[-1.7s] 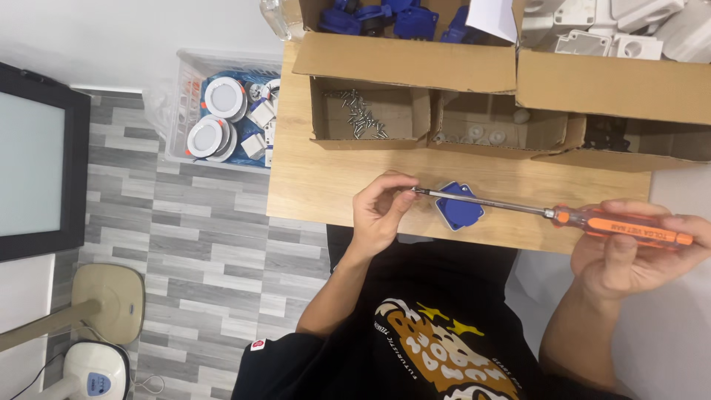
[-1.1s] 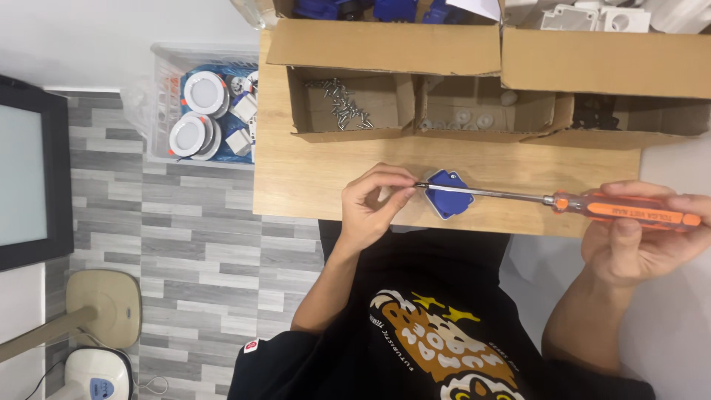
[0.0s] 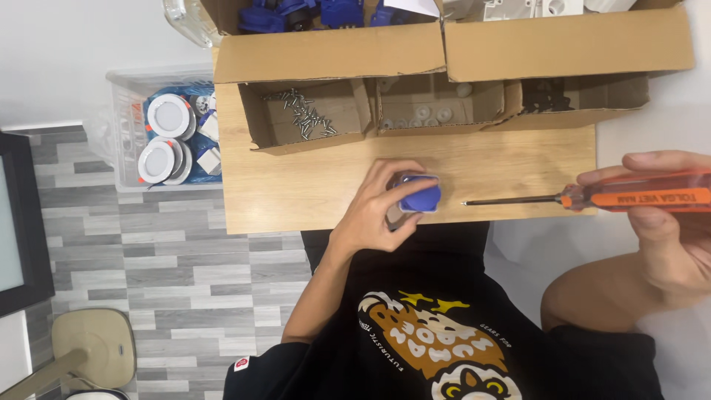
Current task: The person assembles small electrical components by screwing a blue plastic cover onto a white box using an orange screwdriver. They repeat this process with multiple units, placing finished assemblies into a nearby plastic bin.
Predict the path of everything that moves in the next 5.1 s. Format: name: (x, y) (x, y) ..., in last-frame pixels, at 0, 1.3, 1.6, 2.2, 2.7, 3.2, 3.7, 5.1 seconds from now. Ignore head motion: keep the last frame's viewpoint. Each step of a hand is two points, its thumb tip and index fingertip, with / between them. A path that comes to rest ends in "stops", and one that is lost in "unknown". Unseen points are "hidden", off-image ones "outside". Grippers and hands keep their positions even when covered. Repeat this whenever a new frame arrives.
orange-handled screwdriver: (611, 194) (537, 180) (525, 190) (530, 191) (527, 213) (516, 205) (512, 202) (512, 211)
small metal screw: (463, 203) (439, 193) hidden hidden hidden hidden hidden hidden
right hand: (643, 201)/(630, 161) (492, 189)/(568, 134) (489, 233)/(536, 164) (476, 212)/(540, 161) (520, 227)/(544, 189) (470, 246)/(529, 175) (497, 226)/(521, 187) (549, 214)/(520, 198)

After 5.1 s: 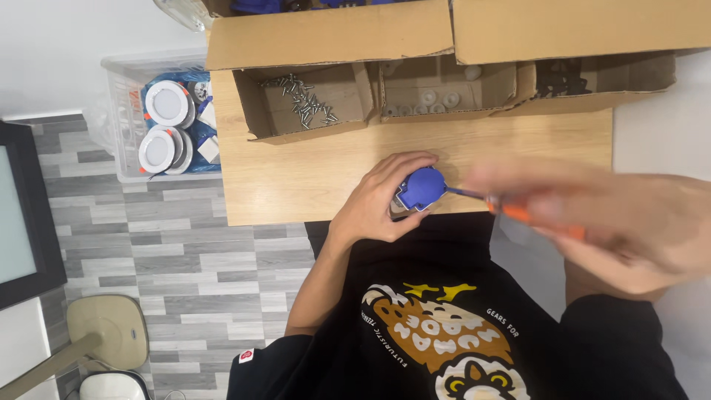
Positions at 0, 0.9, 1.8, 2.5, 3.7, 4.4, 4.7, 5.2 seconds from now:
orange-handled screwdriver: (520, 211) (522, 217) (517, 215) (563, 192) (366, 83) (462, 96) (526, 119) (541, 177)
white socket box with blue cover: (420, 189) (420, 188) (422, 190) (416, 194) (404, 188) stops
small metal screw: hidden hidden hidden hidden hidden (305, 99) (336, 111) (352, 176)
left hand: (427, 210)/(434, 162) (428, 209)/(435, 161) (432, 210)/(435, 164) (428, 214)/(429, 166) (436, 221)/(416, 159) (400, 197)/(373, 153) (344, 173)/(325, 150) (363, 177)/(353, 163)
right hand: (559, 213)/(530, 200) (535, 216)/(495, 185) (533, 211)/(530, 225) (498, 201)/(552, 148) (359, 99)/(385, 66) (460, 101)/(530, 82) (540, 130)/(624, 102) (564, 190)/(646, 158)

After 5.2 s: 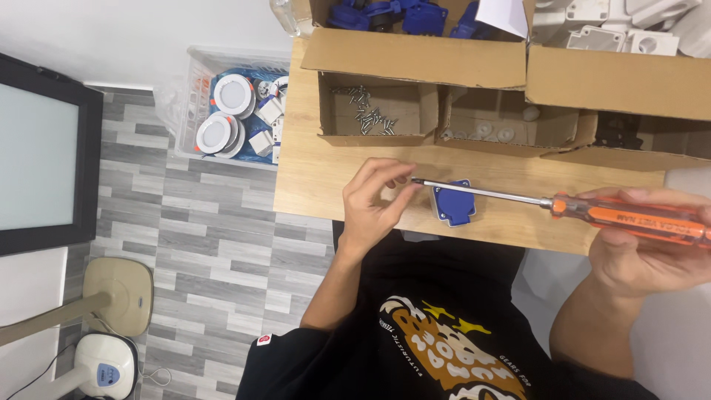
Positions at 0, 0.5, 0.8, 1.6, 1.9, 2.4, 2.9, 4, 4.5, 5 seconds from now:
orange-handled screwdriver: (594, 212) (598, 209) (600, 208) (653, 238) (642, 226) (595, 210) (580, 206) (567, 220) (568, 217) (553, 217)
small metal screw: (411, 180) (416, 183) (419, 182) (463, 229) (481, 213) (479, 201) (479, 202) hidden hidden hidden
left hand: (420, 184)/(414, 169) (416, 184)/(415, 177) (418, 188)/(416, 184) (468, 238)/(469, 182) (460, 227)/(471, 180) stops
right hand: (614, 229)/(705, 209) (622, 226)/(686, 194) (631, 226)/(666, 199) outside/(695, 213) (661, 232)/(664, 196) (595, 236)/(676, 189) (526, 213)/(620, 163) (522, 253)/(590, 200) (545, 239)/(604, 186) (514, 271)/(571, 205)

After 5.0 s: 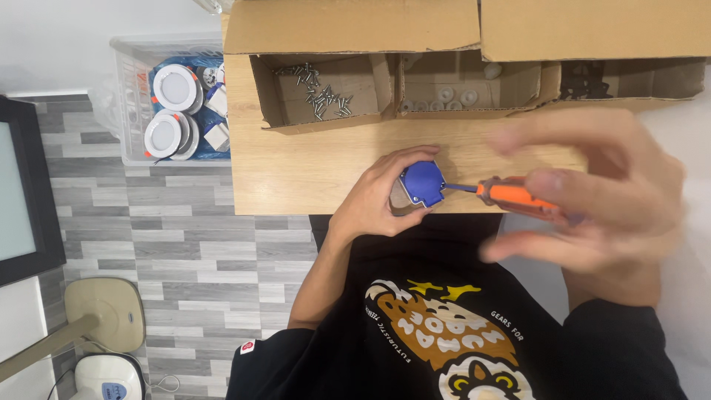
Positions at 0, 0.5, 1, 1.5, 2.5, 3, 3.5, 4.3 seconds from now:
orange-handled screwdriver: (517, 197) (525, 197) (519, 211) (517, 204) (509, 203) (518, 202) (519, 211) (507, 210)
right hand: (483, 256)/(534, 184) (479, 206)/(532, 178) (541, 209)/(534, 200) (454, 189)/(516, 180) (484, 225)/(505, 191) (482, 220)/(508, 181) (551, 217)/(517, 195) (544, 198)/(500, 202)

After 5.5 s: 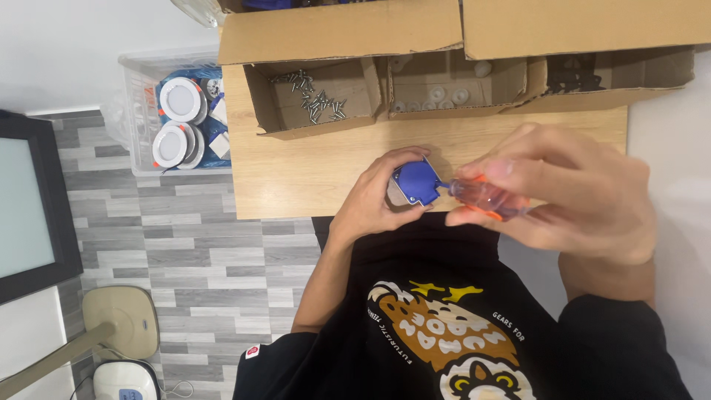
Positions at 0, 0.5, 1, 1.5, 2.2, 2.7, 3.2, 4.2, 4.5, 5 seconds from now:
orange-handled screwdriver: (483, 197) (595, 192) (523, 176) (484, 198) (482, 204) (484, 200) (502, 204) (513, 199) (524, 197) (520, 214)
white socket box with blue cover: (414, 183) (413, 186) (418, 185) (436, 198) (425, 202) (439, 190) (453, 199) (474, 192) (474, 188) (464, 201)
left hand: (432, 207)/(424, 158) (433, 209)/(422, 162) (437, 216)/(421, 162) (435, 219)/(440, 181) (433, 230)/(430, 176) (379, 263)/(405, 240) (362, 244)/(392, 222) (420, 201)/(447, 187) (413, 185)/(422, 168) (404, 180)/(386, 175)
right hand: (451, 221)/(478, 183) (552, 225)/(537, 168) (510, 167)/(494, 139) (458, 204)/(446, 155) (457, 231)/(450, 163) (440, 216)/(454, 177) (468, 217)/(486, 162) (478, 214)/(499, 163) (489, 212)/(515, 154) (469, 234)/(498, 176)

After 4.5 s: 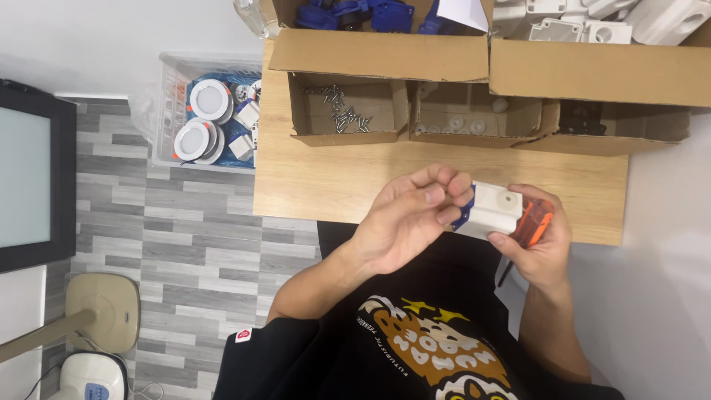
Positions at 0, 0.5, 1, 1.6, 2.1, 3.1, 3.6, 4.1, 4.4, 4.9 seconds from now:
orange-handled screwdriver: (533, 224) (531, 237) (515, 242) (509, 228) (508, 240) (502, 228) (509, 235) (502, 233) (498, 238) (496, 233)
white socket box with blue cover: (487, 211) (479, 220) (459, 215) (465, 220) (452, 220) stops
left hand: (441, 194)/(450, 180) (427, 193)/(411, 186) (449, 234)/(452, 180) (461, 247)/(467, 202) (449, 245)/(452, 188) (450, 252)/(452, 194) (447, 235)/(450, 188) (451, 247)/(453, 190) (446, 243)/(447, 186) (451, 249)/(458, 195)
right hand: (499, 235)/(529, 185) (481, 251)/(514, 200) (465, 238)/(484, 217) (472, 249)/(469, 198) (471, 247)/(473, 192) (482, 234)/(474, 189) (455, 250)/(468, 204) (467, 244)/(473, 187) (459, 253)/(470, 193) (462, 242)/(467, 193)

